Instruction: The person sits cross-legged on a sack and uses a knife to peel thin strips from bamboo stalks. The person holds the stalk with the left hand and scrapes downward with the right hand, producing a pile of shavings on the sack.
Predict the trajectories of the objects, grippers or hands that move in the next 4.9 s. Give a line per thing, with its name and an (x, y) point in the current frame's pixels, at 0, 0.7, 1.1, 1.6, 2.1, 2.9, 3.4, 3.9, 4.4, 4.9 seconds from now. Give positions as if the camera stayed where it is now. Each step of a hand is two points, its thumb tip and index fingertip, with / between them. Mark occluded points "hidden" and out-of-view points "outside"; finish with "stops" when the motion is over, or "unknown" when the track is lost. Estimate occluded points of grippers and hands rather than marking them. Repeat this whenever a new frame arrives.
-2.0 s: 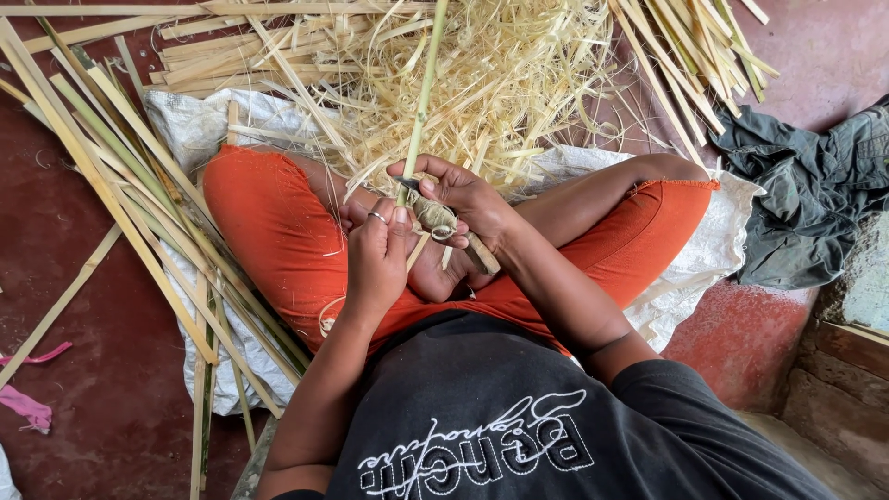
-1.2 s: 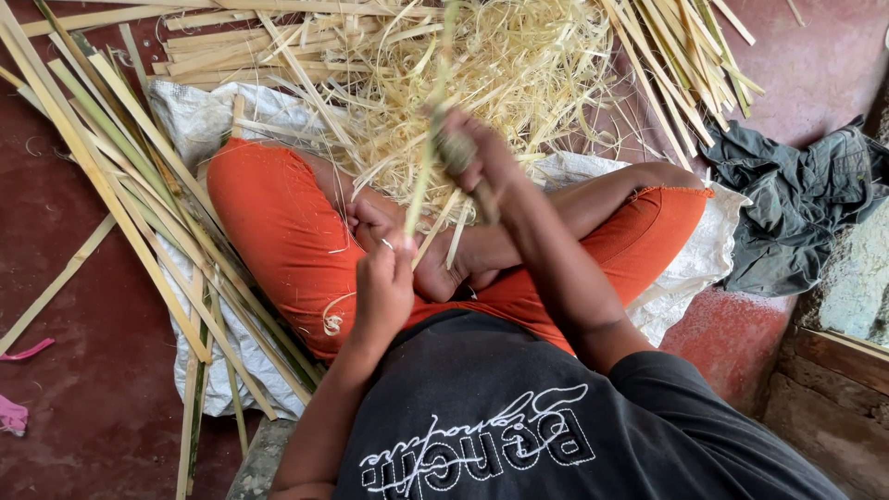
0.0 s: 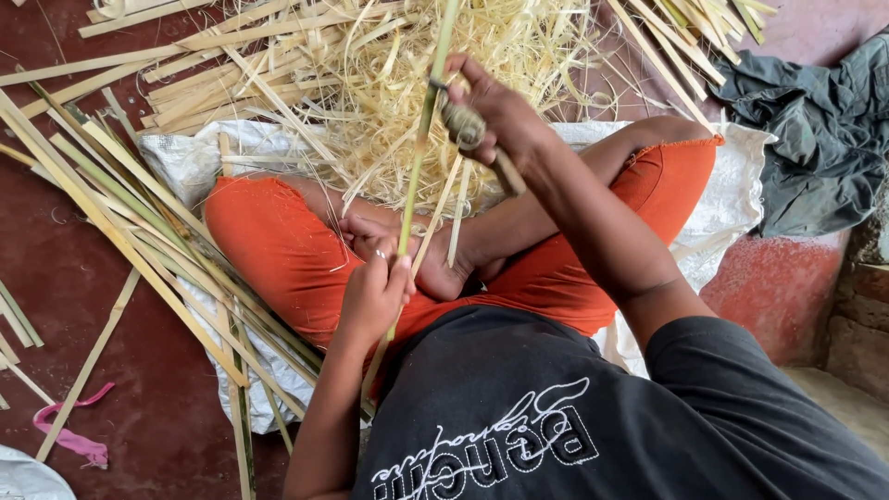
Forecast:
wooden-handled knife: (478, 136) (473, 173) (469, 183) (457, 226) (454, 232) (452, 223) (467, 197) (471, 190) (455, 236) (457, 236)
long green bamboo strip: (414, 187) (414, 189) (423, 188) (408, 167) (407, 168) (407, 180) (426, 160) (430, 163) (418, 160) (416, 156)
left hand: (404, 256)/(409, 256) (401, 220)/(407, 233) (413, 217)/(415, 229) (397, 206)/(404, 225) (402, 219)/(409, 226) (398, 227)/(404, 233) (409, 234)/(410, 242) (410, 240)/(410, 245) (403, 240)/(409, 246) (403, 249)/(406, 253)
right hand: (446, 87)/(441, 78) (444, 127)/(428, 115) (440, 148)/(416, 137) (432, 202)/(411, 182) (429, 204)/(411, 195) (427, 187)/(410, 189) (440, 170)/(416, 153) (442, 162)/(429, 160) (429, 209)/(414, 197) (429, 210)/(409, 196)

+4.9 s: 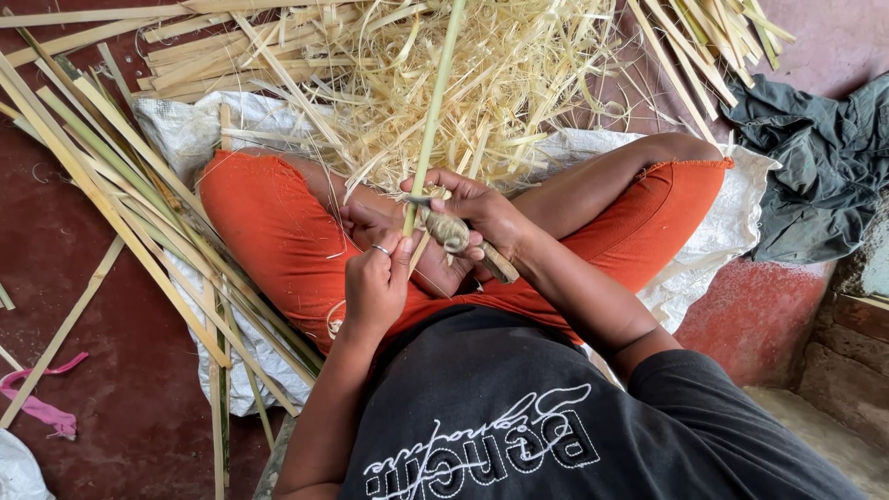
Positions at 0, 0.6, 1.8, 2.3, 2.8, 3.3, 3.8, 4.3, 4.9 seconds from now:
wooden-handled knife: (461, 232) (457, 220) (520, 139) (465, 206) (458, 214) (463, 220) (493, 200) (474, 222) (481, 210)
long green bamboo strip: (426, 146) (430, 132) (461, 140) (444, 118) (468, 111) (472, 111) (476, 132) (460, 128) (440, 161)
left hand: (405, 241)/(407, 245) (407, 202)/(409, 212) (405, 261)/(411, 276) (406, 197)/(414, 209) (416, 196)/(415, 203) (416, 196)/(414, 200) (412, 245)/(413, 248) (405, 247)/(407, 248) (395, 273)/(393, 285)
right hand: (435, 203)/(417, 186) (433, 179)/(421, 165) (503, 90)/(495, 64) (444, 178)/(425, 151) (439, 182)/(422, 186) (431, 193)/(407, 169) (469, 158)/(446, 135) (444, 193)/(419, 174) (466, 168)/(452, 151)

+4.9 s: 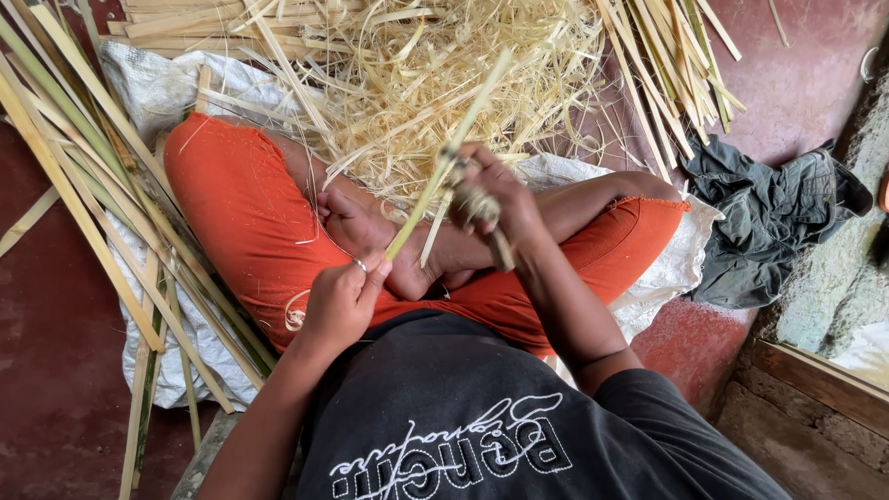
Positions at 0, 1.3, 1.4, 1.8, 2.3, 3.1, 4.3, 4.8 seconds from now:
wooden-handled knife: (481, 212) (448, 231) (451, 233) (455, 241) (457, 250) (461, 239) stops
long green bamboo strip: (447, 160) (464, 130) (462, 132) (447, 137) (451, 141) (415, 183) (444, 148) (467, 144)
left hand: (386, 264)/(380, 277) (415, 204)/(415, 210) (413, 208)/(412, 212) (405, 211)/(407, 217) (415, 215)/(419, 225) (424, 200)/(428, 195) (419, 184)/(428, 198) (425, 222)/(422, 227)
right hand: (472, 170)/(461, 152) (427, 201)/(416, 182) (429, 197)/(419, 181) (438, 212)/(425, 185) (437, 216)/(424, 191) (437, 223)/(430, 173) (455, 218)/(447, 171) (464, 201)/(452, 173)

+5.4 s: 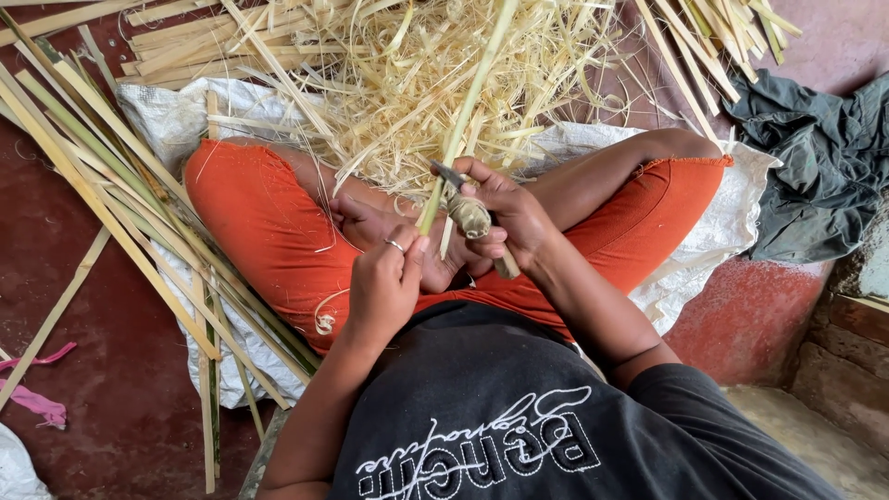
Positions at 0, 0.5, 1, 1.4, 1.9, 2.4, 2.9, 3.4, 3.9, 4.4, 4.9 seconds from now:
wooden-handled knife: (476, 214) (470, 247) (467, 237) (519, 187) (479, 209) (496, 200) (495, 197) (494, 204) (486, 191) (533, 63) (497, 180)
long green bamboo strip: (458, 135) (463, 131) (452, 135) (476, 161) (447, 145) (446, 175) (430, 204) (384, 206) (407, 209) (350, 238) (214, 117)
left hand: (420, 237)/(419, 246) (413, 232)/(417, 241) (410, 243)/(413, 245) (416, 263)/(415, 258) (424, 216)/(427, 216) (412, 235)/(417, 238) (407, 247)/(410, 247) (377, 235)/(383, 244) (390, 238)/(390, 244) (351, 230)/(349, 233) (341, 135)/(283, 90)
right hand: (464, 197)/(451, 177) (454, 233)/(436, 193) (456, 220)/(440, 193) (507, 165)/(504, 132) (471, 178)/(460, 151) (476, 176)/(474, 142) (480, 172)/(483, 140) (487, 171)/(476, 131) (486, 153)/(475, 121) (485, 133)/(480, 113) (484, 152)/(481, 170)

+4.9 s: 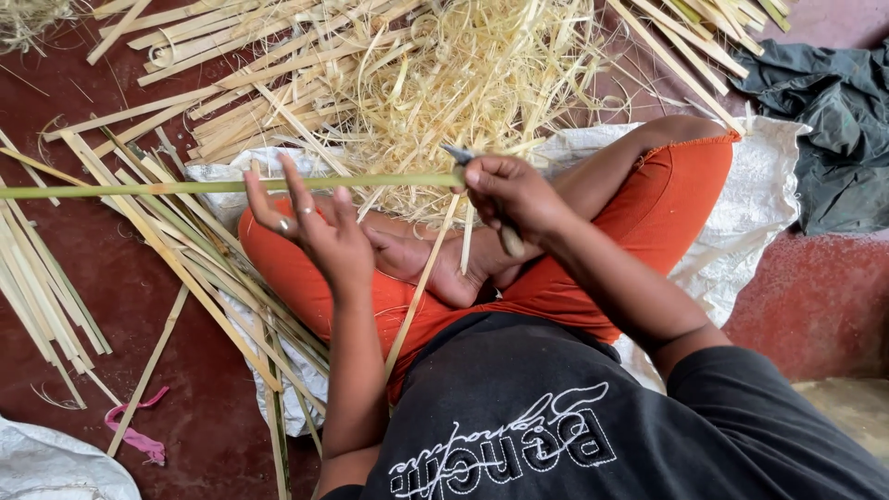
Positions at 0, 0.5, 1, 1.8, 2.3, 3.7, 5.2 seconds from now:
wooden-handled knife: (488, 199) (473, 234) (448, 213) (460, 217) (461, 221) (459, 216) (469, 210)
long green bamboo strip: (236, 186) (325, 121) (422, 105) (416, 122) (415, 131) (437, 142) (431, 156)
left hand: (342, 182)/(289, 155) (396, 208)/(399, 201) (396, 195)/(408, 204) (395, 210)/(406, 210) (403, 221)/(411, 219) (409, 203)/(416, 198) (424, 224)/(426, 223)
right hand: (470, 175)/(471, 193) (458, 212)/(448, 184) (429, 195)/(410, 181) (436, 203)/(414, 175) (440, 198)/(421, 173) (432, 192)/(423, 182) (455, 178)/(442, 169)

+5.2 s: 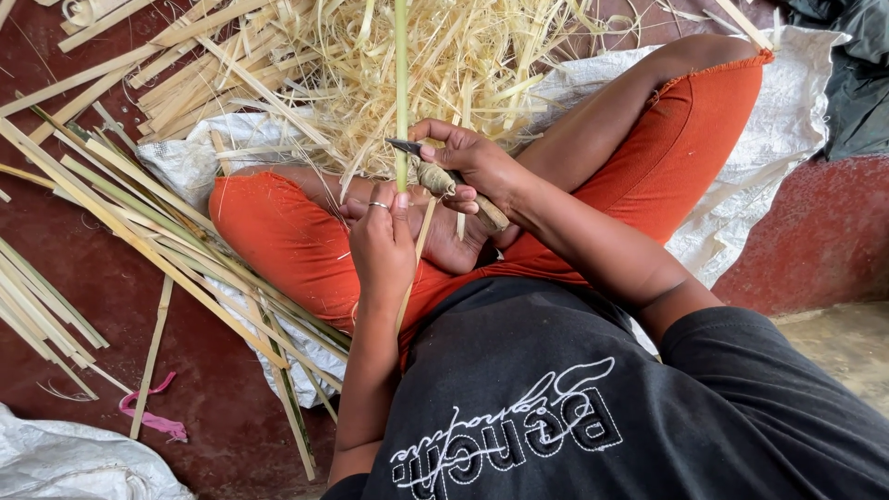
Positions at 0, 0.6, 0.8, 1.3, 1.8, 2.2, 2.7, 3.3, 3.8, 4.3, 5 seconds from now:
wooden-handled knife: (450, 178) (448, 199) (458, 169) (490, 101) (469, 151) (462, 165) (443, 177) (439, 173) (442, 176) (432, 174) (446, 178)
long green bamboo strip: (401, 118) (407, 126) (416, 128) (433, 164) (413, 162) (409, 160) (399, 166) (402, 170) (399, 172) (398, 174) (396, 166)
left hand: (402, 198)/(405, 195) (399, 182)/(405, 187) (407, 190)/(412, 198) (411, 250)/(419, 256) (416, 165)/(418, 155) (407, 175)/(414, 171) (399, 190)/(405, 180) (399, 198)/(407, 193) (396, 202)/(404, 198) (397, 211)/(404, 202) (397, 179)/(409, 178)
right hand: (431, 143)/(416, 133) (420, 179)/(411, 166) (430, 154)/(423, 141) (464, 72)/(456, 59) (438, 123)/(429, 106) (432, 147)/(420, 124) (418, 153)/(405, 138) (413, 137)/(406, 137) (415, 149)/(410, 135) (406, 143)/(399, 138) (417, 148)/(402, 134)

